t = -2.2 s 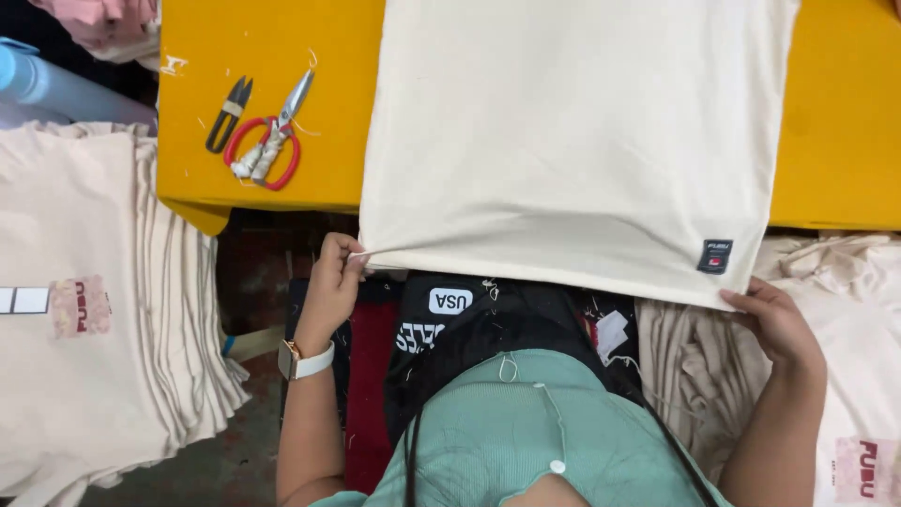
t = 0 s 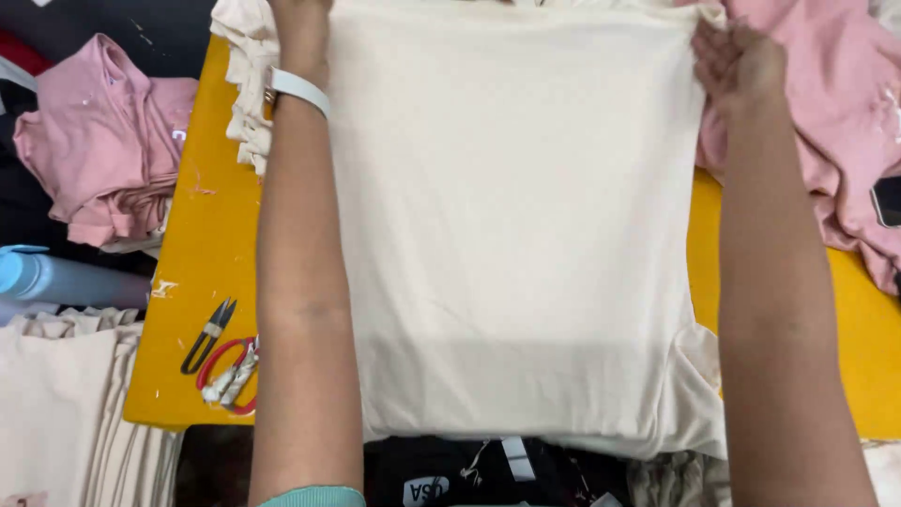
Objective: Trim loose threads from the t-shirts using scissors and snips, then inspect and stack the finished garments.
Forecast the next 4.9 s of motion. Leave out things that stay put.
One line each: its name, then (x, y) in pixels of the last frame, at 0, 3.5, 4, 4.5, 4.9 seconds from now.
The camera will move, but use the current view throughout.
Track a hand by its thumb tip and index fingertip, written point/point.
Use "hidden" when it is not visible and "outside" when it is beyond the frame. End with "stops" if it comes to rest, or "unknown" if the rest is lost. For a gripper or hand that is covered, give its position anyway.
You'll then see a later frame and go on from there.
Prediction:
cream FUBU t-shirt: (514, 232) (456, 329) outside outside outside
left hand: outside (353, 472)/(370, 446) outside unknown

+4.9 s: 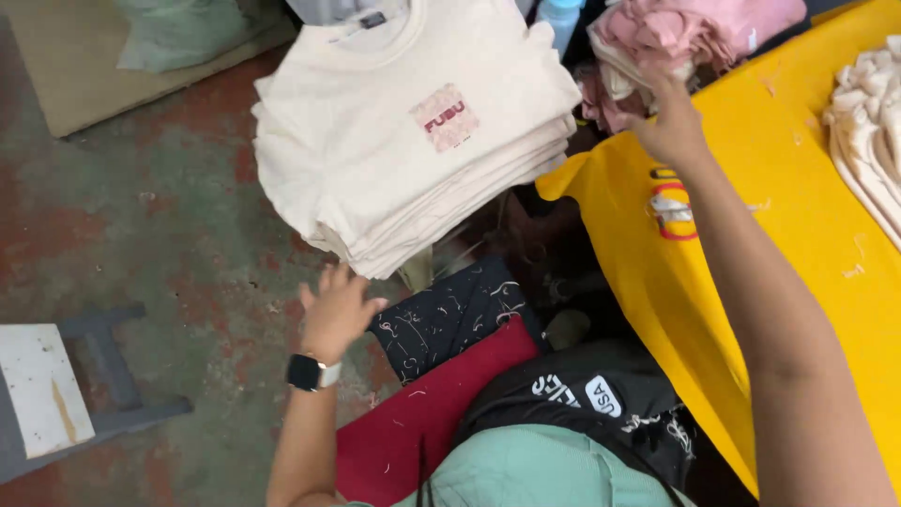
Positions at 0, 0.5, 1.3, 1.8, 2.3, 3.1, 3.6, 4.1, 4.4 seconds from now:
cream FUBU t-shirt: outside outside outside outside outside outside outside outside (900, 443)
left hand: (386, 294)/(371, 273) (635, 463)/(641, 439) outside outside outside outside outside (756, 336)/(773, 353) (826, 348)/(829, 333)
right hand: (619, 122)/(636, 75) outside/(899, 474) outside outside outside outside unknown

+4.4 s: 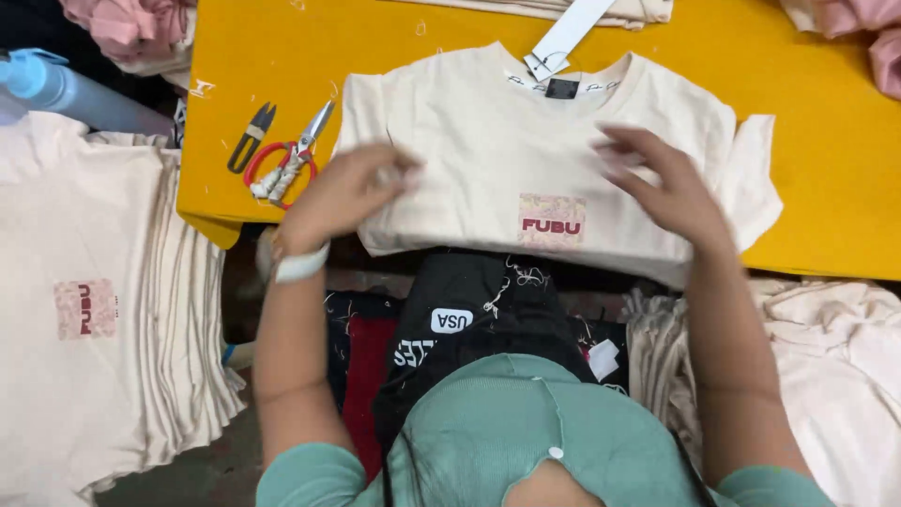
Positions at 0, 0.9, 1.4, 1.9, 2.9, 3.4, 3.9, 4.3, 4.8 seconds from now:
cream FUBU t-shirt: (556, 176) (553, 167) (550, 166) (550, 166) (552, 193) (547, 199) (543, 195) (548, 184) (548, 186)
black thread snips: (252, 137) (252, 137) (252, 137) (252, 137) (252, 137) (252, 137) (251, 133) (248, 95) (533, 184)
left hand: (414, 190)/(417, 168) (414, 72)/(420, 65) (406, 69)/(411, 65) (398, 63)/(408, 61) (439, 251)/(453, 234) (375, 212)/(382, 199) (249, 127)/(250, 115) (258, 104)/(239, 100) (529, 190)/(533, 175)
right hand: (604, 174)/(602, 127) (496, 120)/(535, 45) (500, 126)/(541, 51) (496, 120)/(536, 43) (687, 261)/(676, 256) (574, 290)/(557, 309) (593, 220)/(587, 220) (575, 190)/(572, 189) (559, 187)/(561, 187)

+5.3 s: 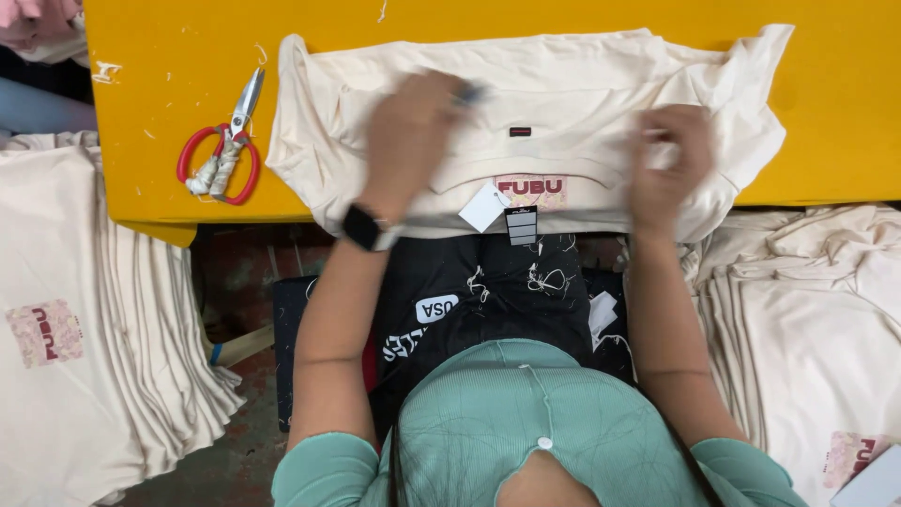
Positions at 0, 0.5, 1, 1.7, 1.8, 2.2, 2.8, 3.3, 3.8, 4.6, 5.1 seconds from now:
black thread snips: (462, 96) (338, 95) (207, 94) (207, 94) (207, 94) (207, 94) (207, 94) (197, 78) (348, 75) (409, 160) (421, 177)
left hand: (447, 108)/(451, 90) (270, 90)/(245, 55) (459, 194)/(447, 152) (418, 151)/(434, 127) (410, 134)/(420, 114) (395, 122)/(401, 111) (412, 139)/(402, 120) (200, 75)/(169, 95) (331, 89)/(323, 80) (421, 168)/(411, 151) (422, 179)/(419, 166)
right hand: (650, 126)/(649, 126) (715, 174)/(713, 175) (602, 182)/(625, 155) (653, 129)/(667, 111) (665, 130)/(666, 107) (669, 128)/(668, 126) (623, 136)/(628, 136) (641, 146)/(648, 149) (577, 163)/(583, 160) (435, 189)/(446, 174) (435, 186)/(452, 172)

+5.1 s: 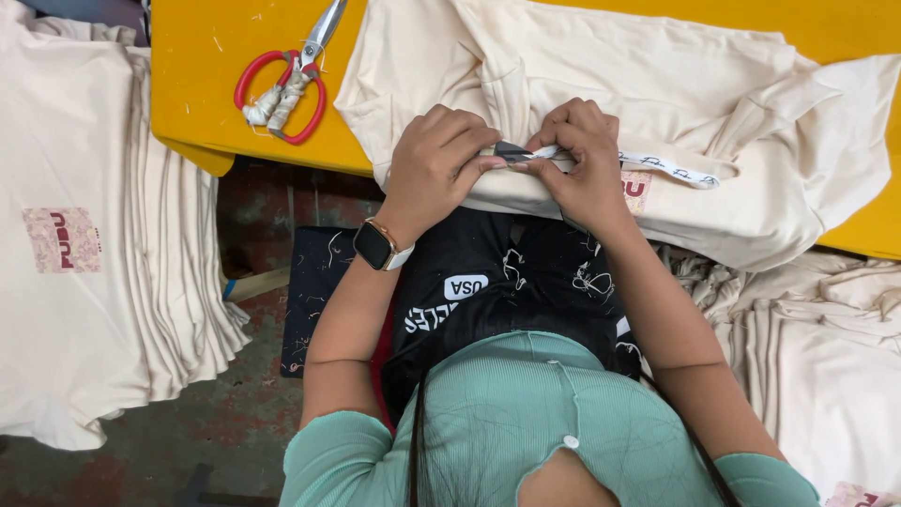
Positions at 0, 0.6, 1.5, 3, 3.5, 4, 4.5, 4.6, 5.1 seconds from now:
cream FUBU t-shirt: (605, 127) (607, 131) (626, 124) (615, 122) stops
black thread snips: (500, 151) (501, 151) (630, 167) (717, 176) (686, 146) (692, 151) (695, 152) (692, 153) (697, 148)
left hand: (503, 153)/(501, 139) (502, 154)/(501, 139) (630, 190)/(622, 161) (682, 151)/(703, 150) (678, 160)/(675, 132) (684, 162)/(680, 143) (687, 164)/(690, 144) (683, 164)/(681, 144) (689, 157)/(694, 137)
right hand: (510, 163)/(530, 151) (509, 163)/(531, 153) (682, 193)/(721, 167) (706, 192)/(692, 178) (690, 170)/(685, 170) stops

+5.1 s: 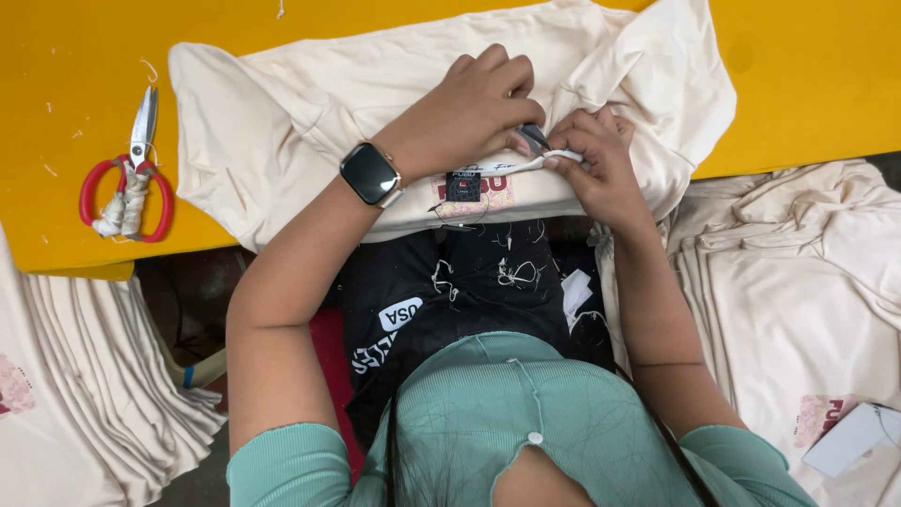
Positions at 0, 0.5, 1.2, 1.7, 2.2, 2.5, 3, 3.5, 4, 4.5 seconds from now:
black thread snips: (529, 137) (529, 137) (534, 140) (537, 143) (537, 142) (526, 127) (533, 139) (543, 128) (560, 177) (538, 120)
left hand: (532, 145)/(529, 125) (533, 148)/(528, 125) (537, 149)/(523, 133) (536, 146)/(518, 133) (541, 152)/(531, 144) (533, 141)/(532, 115) (538, 153)/(524, 129) (550, 139)/(528, 117) (554, 138)/(554, 142) (525, 131)/(539, 106)

